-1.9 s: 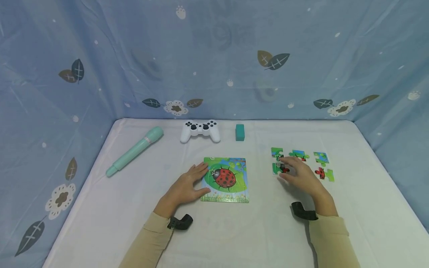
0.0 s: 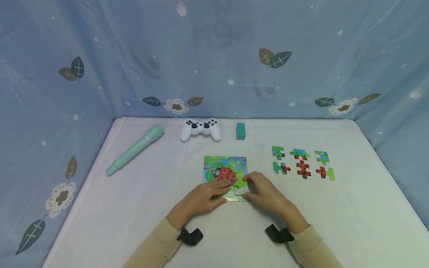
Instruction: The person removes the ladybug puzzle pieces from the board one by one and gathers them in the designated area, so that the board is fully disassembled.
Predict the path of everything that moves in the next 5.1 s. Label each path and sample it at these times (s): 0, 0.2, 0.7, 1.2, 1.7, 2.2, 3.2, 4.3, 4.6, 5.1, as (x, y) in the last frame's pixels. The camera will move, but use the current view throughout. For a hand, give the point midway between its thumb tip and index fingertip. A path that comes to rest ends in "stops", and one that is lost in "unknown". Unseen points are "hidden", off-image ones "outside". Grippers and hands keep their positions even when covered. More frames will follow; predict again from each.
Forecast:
light green and white corner puzzle piece: (241, 188) (247, 183) (292, 180) (332, 190) stops
green and white edge puzzle piece with ladybug legs: (229, 192) (229, 192) (229, 192) (229, 192) (229, 192) (229, 192) (229, 192) (226, 189) (229, 188) (254, 181)
right hand: (245, 189) (252, 185) (297, 183) (338, 192) (338, 193) (337, 186) (241, 192) (230, 192) (233, 189) (258, 182)

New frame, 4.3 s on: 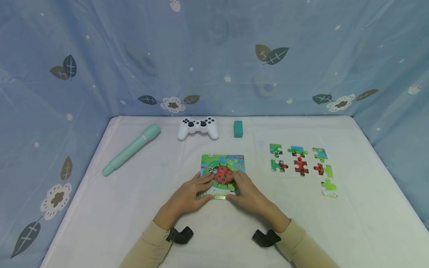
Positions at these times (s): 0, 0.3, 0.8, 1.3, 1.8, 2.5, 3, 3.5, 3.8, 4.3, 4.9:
green and white edge puzzle piece with ladybug legs: (223, 188) (226, 187) (251, 180) (286, 179) (306, 186) stops
right hand: (228, 191) (231, 188) (256, 181) (292, 180) (312, 184) (311, 186) (283, 179) (234, 185) (217, 190) (215, 192) (214, 188)

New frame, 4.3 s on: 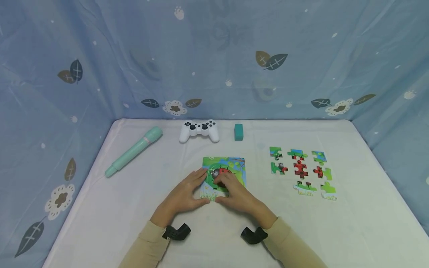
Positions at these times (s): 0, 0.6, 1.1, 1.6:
green and white grass corner puzzle piece: (210, 191) (211, 189) (227, 181) (263, 181)
right hand: (216, 193) (215, 189) (232, 182) (269, 183)

